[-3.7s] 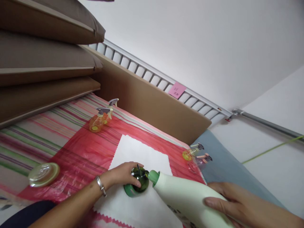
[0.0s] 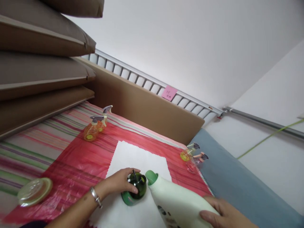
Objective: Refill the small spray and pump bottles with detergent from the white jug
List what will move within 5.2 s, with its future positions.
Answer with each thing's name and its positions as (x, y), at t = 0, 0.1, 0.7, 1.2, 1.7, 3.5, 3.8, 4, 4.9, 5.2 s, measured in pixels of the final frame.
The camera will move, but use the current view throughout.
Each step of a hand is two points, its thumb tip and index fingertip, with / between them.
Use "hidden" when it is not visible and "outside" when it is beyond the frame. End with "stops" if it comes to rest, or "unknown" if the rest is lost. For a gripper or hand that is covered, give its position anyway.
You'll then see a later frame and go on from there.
black pump head: hidden hidden hidden hidden (125, 155) (150, 174) (150, 173) (150, 174) stops
left hand: (136, 194)/(140, 171) (136, 193)/(140, 170) (136, 194)/(139, 172) (138, 195)/(139, 167) (134, 157)/(138, 155) (139, 205)/(142, 172) stops

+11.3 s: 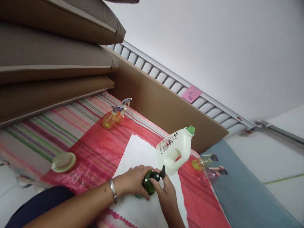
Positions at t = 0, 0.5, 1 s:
black pump head: (161, 173) (162, 174) (169, 177)
right hand: (154, 178)/(154, 171) (154, 177)/(157, 172) (168, 174)/(171, 182)

